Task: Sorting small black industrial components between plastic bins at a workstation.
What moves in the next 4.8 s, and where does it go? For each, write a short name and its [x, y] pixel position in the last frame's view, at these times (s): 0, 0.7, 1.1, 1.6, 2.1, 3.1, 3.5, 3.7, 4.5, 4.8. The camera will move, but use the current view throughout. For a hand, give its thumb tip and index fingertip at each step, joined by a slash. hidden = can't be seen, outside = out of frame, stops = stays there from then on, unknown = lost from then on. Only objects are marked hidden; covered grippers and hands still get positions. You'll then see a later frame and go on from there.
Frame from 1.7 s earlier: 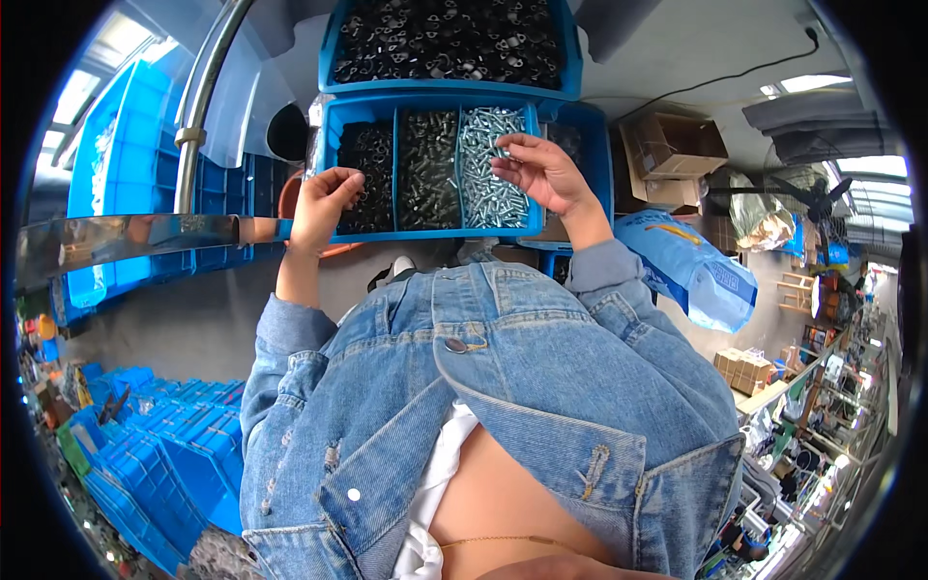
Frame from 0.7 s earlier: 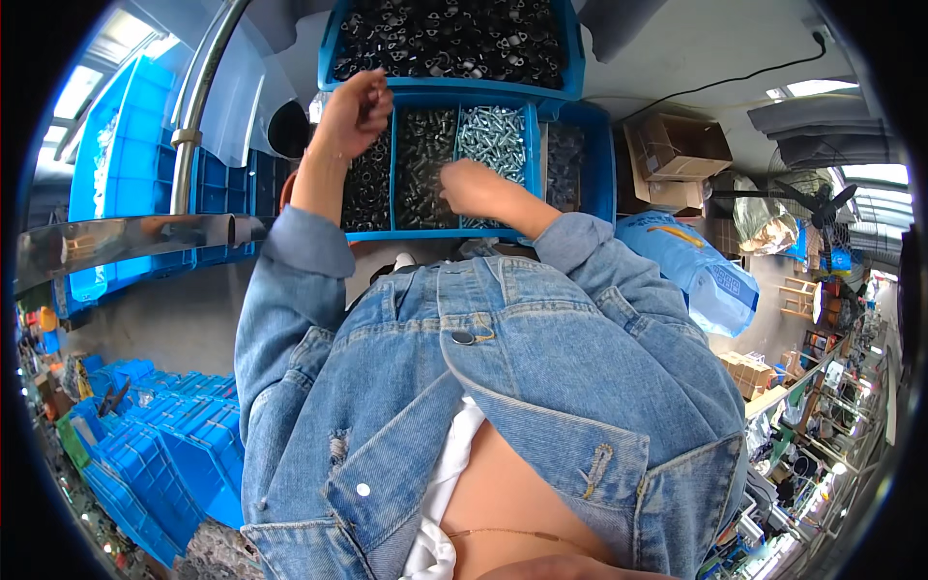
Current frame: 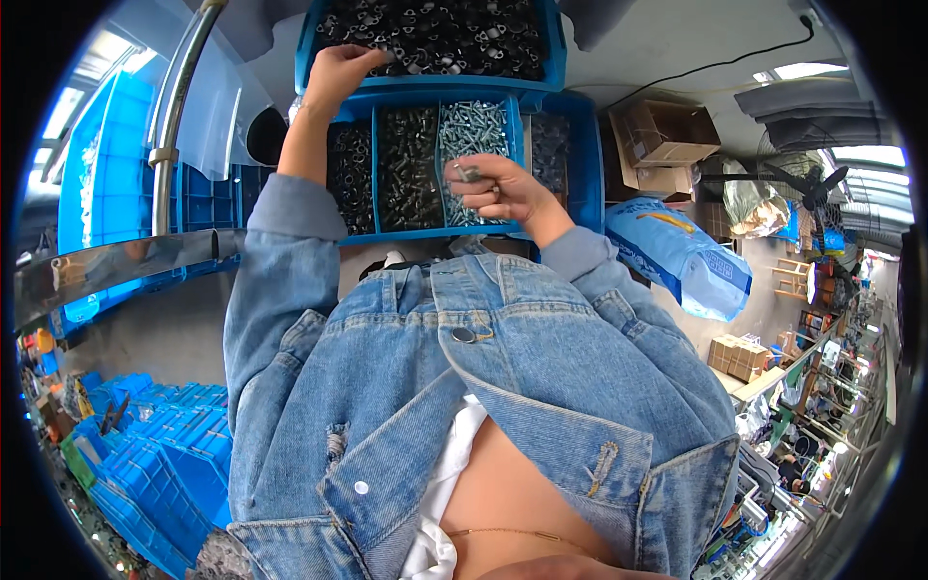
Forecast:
handful of screws and small black parts: [468, 174] [465, 185] [303, 127] hidden hidden hidden hidden hidden hidden hidden
handful of screws and small black parts: hidden hidden hidden hidden hidden hidden hidden [489, 45] [469, 177] [404, 148]
left hand: [380, 57]/[369, 63] [422, 193]/[430, 175] [318, 272]/[315, 261] [311, 268]/[302, 233] [347, 187]/[356, 170] [404, 166]/[394, 160] [403, 181]/[390, 175] [388, 189]/[381, 182] [390, 214]/[394, 200] [332, 266]/[330, 257]
right hand: [459, 171]/[458, 188] [461, 158]/[446, 164] [286, 101]/[283, 124] [350, 65]/[343, 74] [464, 159]/[451, 138] [448, 173]/[455, 185] [482, 33]/[502, 30] [481, 46]/[489, 55] [471, 157]/[451, 159] [404, 116]/[383, 130]

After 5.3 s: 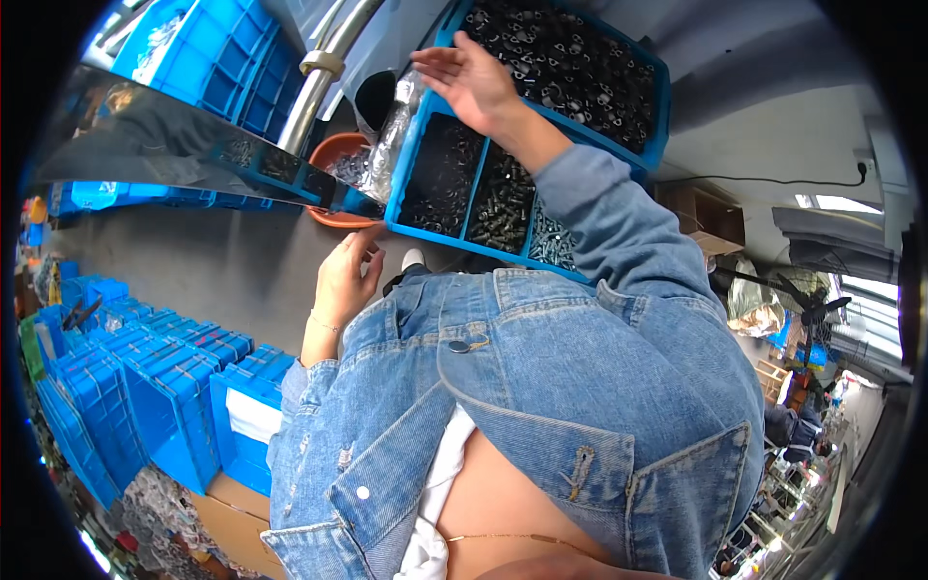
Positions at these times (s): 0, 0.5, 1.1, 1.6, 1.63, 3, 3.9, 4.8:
handful of screws and small black parts: hidden hidden hidden [565, 193] [572, 194] [587, 196] [610, 230] [572, 232]
left hand: [380, 255]/[384, 226] [376, 233]/[388, 197] [428, 183]/[437, 166] [432, 188]/[436, 182] [432, 189]/[436, 184] [490, 138]/[489, 131] [490, 152]/[483, 136] [556, 257]/[558, 239]
right hand: [465, 37]/[430, 53] [570, 190]/[570, 180] [553, 198]/[552, 189] [576, 199]/[565, 192] [574, 201]/[562, 194] [610, 186]/[591, 181] [602, 243]/[593, 217] [586, 212]/[568, 207]

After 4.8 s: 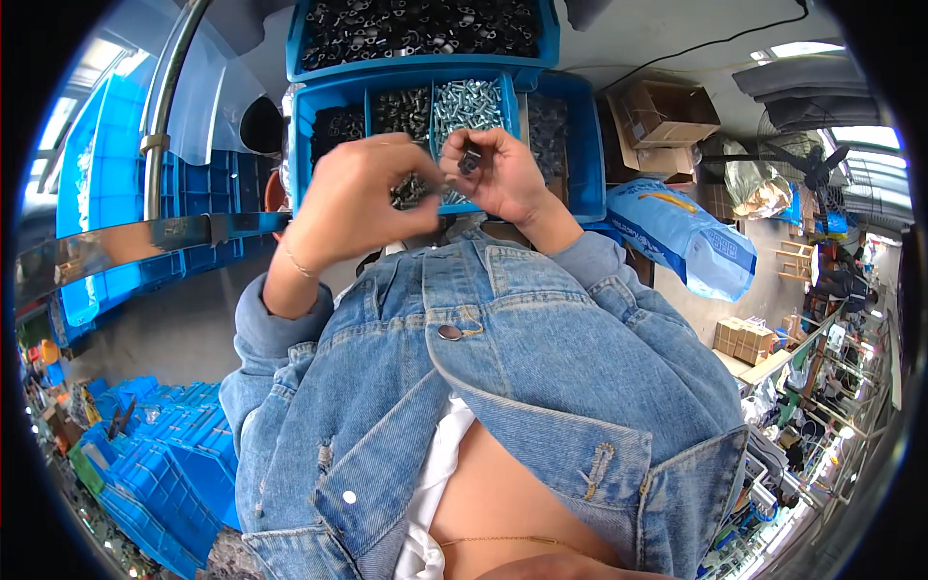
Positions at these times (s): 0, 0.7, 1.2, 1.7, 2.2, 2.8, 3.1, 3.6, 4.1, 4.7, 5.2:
handful of screws and small black parts: [468, 162] [449, 162] [426, 169] [434, 166] [446, 165] [467, 165] [463, 169] hidden hidden [426, 364] hidden
left hand: [429, 195]/[426, 176] [418, 185]/[408, 166] [412, 187]/[393, 168] [416, 180]/[404, 162] [423, 171]/[416, 159] [442, 162]/[440, 158] [443, 178]/[442, 173] [362, 322]/[369, 306] [433, 567]/[434, 561] [377, 495]/[368, 500] [366, 315]/[365, 313]
right hand: [475, 137]/[450, 140] [455, 141]/[425, 136] [439, 152]/[388, 135] [447, 154]/[399, 130] [461, 154]/[415, 129] [483, 156]/[442, 130] [476, 153]/[432, 144] [381, 242]/[374, 255] [409, 382]/[416, 390] [409, 353]/[414, 364] [402, 308]/[410, 317]

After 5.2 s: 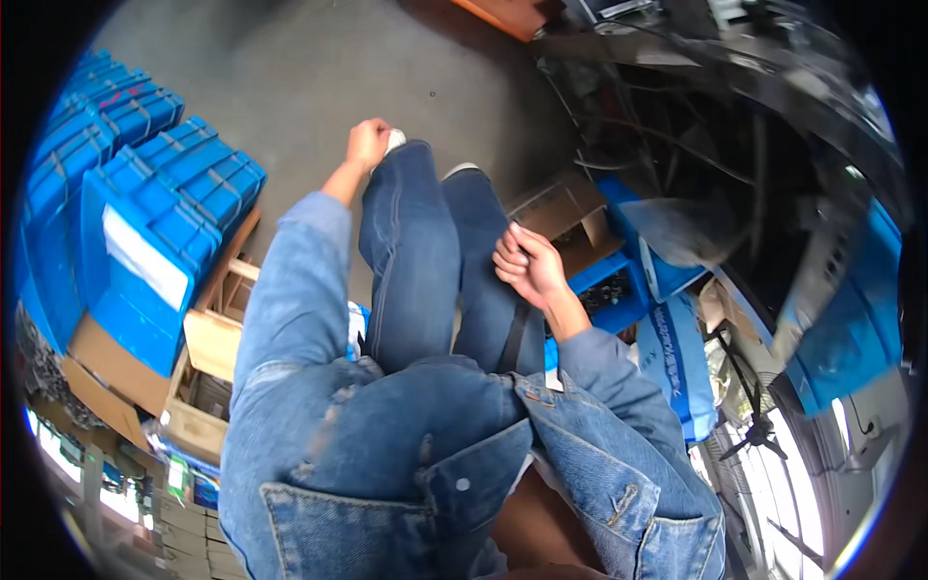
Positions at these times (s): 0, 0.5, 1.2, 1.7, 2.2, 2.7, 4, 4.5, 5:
handful of screws and small black parts: hidden hidden [453, 171] [708, 539] hidden hidden hidden hidden hidden
left hand: [388, 129]/[388, 126] [434, 102]/[434, 100] [292, 131]/[298, 120] unknown
right hand: [517, 224]/[519, 250] [544, 147]/[536, 165] [484, 106]/[382, 73] unknown

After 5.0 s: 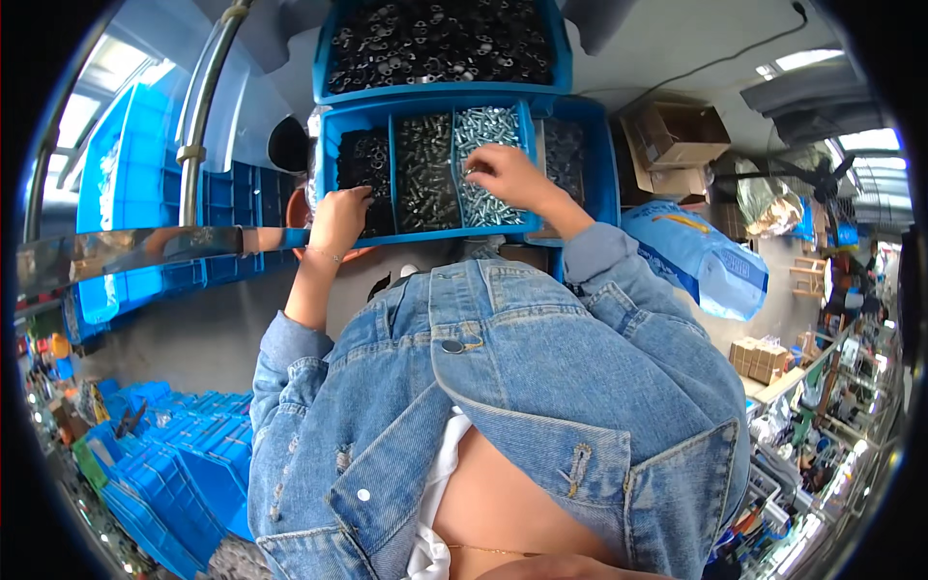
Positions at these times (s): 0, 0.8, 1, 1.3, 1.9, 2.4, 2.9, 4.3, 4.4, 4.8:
handful of screws and small black parts: hidden [489, 146] [510, 128] [500, 139] [478, 163] [487, 187] [298, 127] hidden hidden hidden
left hand: [364, 201]/[365, 196] [371, 189]/[370, 178] [409, 198]/[404, 190] [417, 204]/[404, 193] [436, 184]/[429, 167] [419, 219]/[427, 200] [331, 271]/[327, 244] [373, 209]/[370, 203] [370, 208]/[366, 203] [357, 195]/[363, 196]
right hand: [478, 179]/[469, 166] [479, 139]/[475, 140] [488, 97]/[481, 101] [469, 45]/[468, 41] [475, 145]/[467, 154] [489, 168]/[476, 169] [291, 109]/[286, 117] [487, 151]/[484, 150] [473, 149]/[474, 144] [481, 132]/[479, 136]

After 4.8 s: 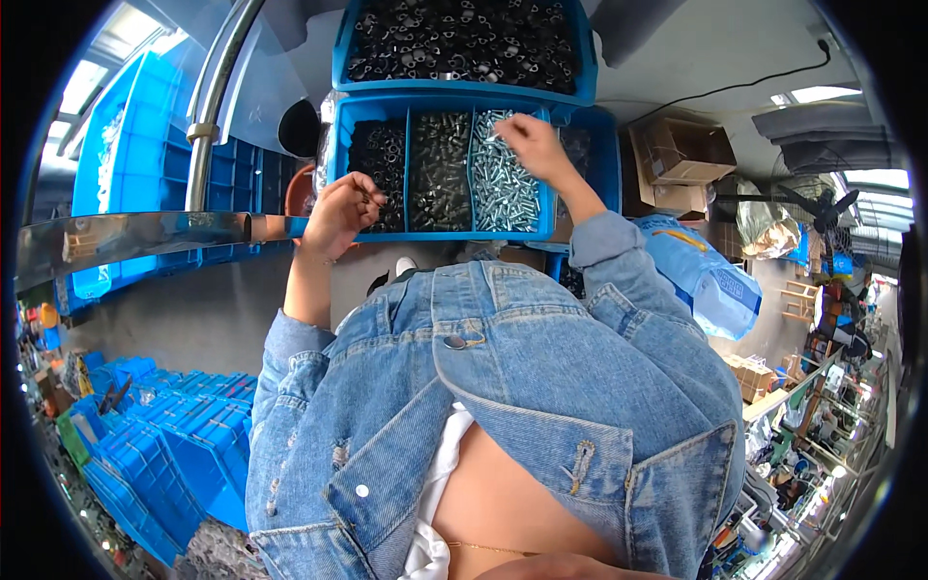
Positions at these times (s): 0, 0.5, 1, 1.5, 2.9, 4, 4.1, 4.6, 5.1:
handful of screws and small black parts: [497, 133] [501, 128] [504, 122] [508, 116] hidden hidden hidden hidden hidden
handful of screws and small black parts: hidden hidden hidden hidden hidden hidden [491, 131] [506, 140] [525, 151]
left hand: [368, 190]/[373, 190] [415, 205]/[413, 201] [412, 201]/[409, 197] [425, 193]/[420, 178] [332, 259]/[334, 223] [375, 189]/[380, 189] [375, 190]/[379, 189] [386, 175]/[393, 179] [445, 205]/[430, 198]
right hand: [498, 135]/[495, 138] [487, 54]/[487, 46] [491, 62]/[498, 52] [520, 105]/[499, 111] [407, 73]/[394, 76] [480, 143]/[486, 137] [492, 133]/[496, 133] [476, 46]/[492, 60] [522, 130]/[527, 153]

